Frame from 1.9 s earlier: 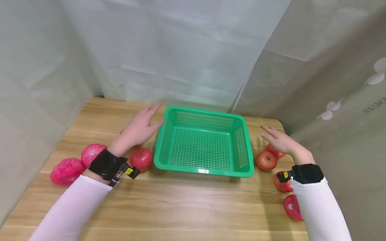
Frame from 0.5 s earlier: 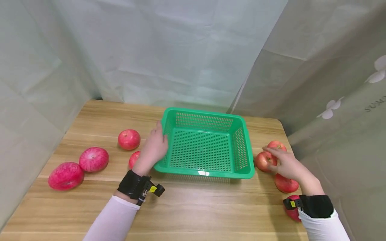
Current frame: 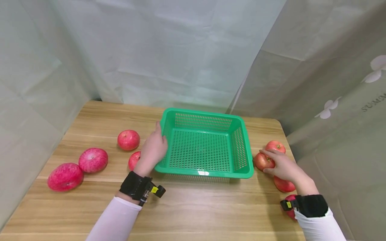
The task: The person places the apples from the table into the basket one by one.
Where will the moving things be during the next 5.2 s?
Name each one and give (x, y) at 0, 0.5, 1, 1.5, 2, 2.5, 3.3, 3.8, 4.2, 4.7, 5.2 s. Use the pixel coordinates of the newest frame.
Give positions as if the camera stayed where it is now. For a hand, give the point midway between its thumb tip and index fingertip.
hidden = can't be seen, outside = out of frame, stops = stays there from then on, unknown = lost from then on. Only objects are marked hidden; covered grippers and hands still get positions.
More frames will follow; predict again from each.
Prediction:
red-yellow apple: (264, 161) (264, 161) (264, 161) (263, 162) (263, 162) (269, 151) (246, 140) (230, 134) (227, 135) (226, 136) (224, 138)
right hand: (255, 161) (254, 159) (253, 161) (252, 162) (252, 163) (259, 152) (237, 140) (220, 135) (217, 136) (216, 139) (214, 139)

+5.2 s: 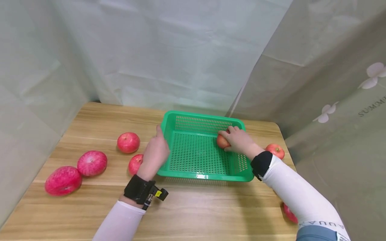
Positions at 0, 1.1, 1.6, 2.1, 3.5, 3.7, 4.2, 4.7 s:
right hand: (215, 142) (214, 141) (213, 141) (213, 141) (241, 142) (242, 143) (255, 152) (269, 160)

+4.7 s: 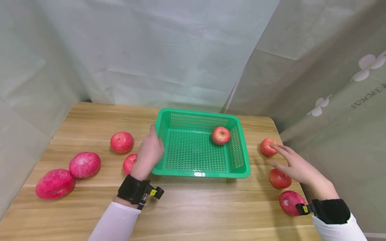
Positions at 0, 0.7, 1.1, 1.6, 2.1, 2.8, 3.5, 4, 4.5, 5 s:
red apple: (280, 178) (280, 178) (280, 178) (280, 178) (279, 178) (279, 178) (279, 176) (279, 172) (277, 166) (269, 155)
right hand: (264, 155) (278, 169) (273, 173) (269, 175) (269, 177) (268, 177) (268, 176) (267, 172) (266, 166) (258, 155)

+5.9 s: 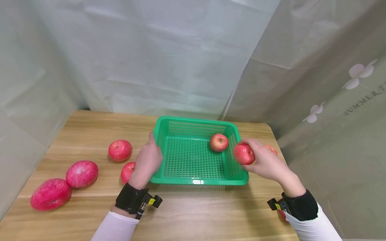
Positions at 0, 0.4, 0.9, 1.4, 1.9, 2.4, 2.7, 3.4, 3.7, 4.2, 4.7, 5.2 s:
red apple: (244, 154) (236, 153) (228, 158) (225, 163) (223, 167) stops
right hand: (235, 156) (227, 155) (218, 161) (216, 166) (214, 169) (215, 171) (215, 171) (216, 170) (217, 165) (222, 160) (238, 157) (254, 167)

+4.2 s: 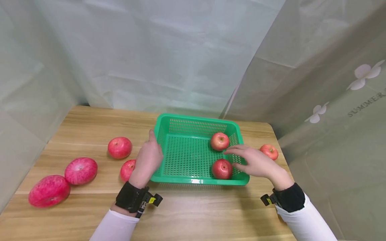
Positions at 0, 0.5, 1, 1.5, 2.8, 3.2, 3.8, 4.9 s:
right hand: (223, 160) (240, 157) (255, 168) (266, 185) (277, 206) (278, 207) (276, 206) (274, 201)

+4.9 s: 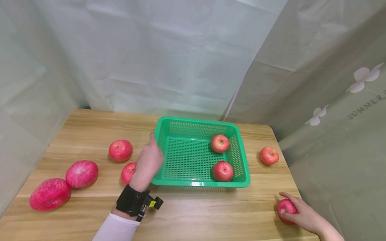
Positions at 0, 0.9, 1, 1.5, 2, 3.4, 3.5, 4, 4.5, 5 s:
dark pink apple: (288, 211) (287, 201) (284, 201) (274, 175) (247, 157) (214, 154) (214, 154) (211, 155) stops
right hand: (275, 204) (275, 197) (273, 198) (261, 176) (235, 158) (205, 155) (204, 155) (201, 155) stops

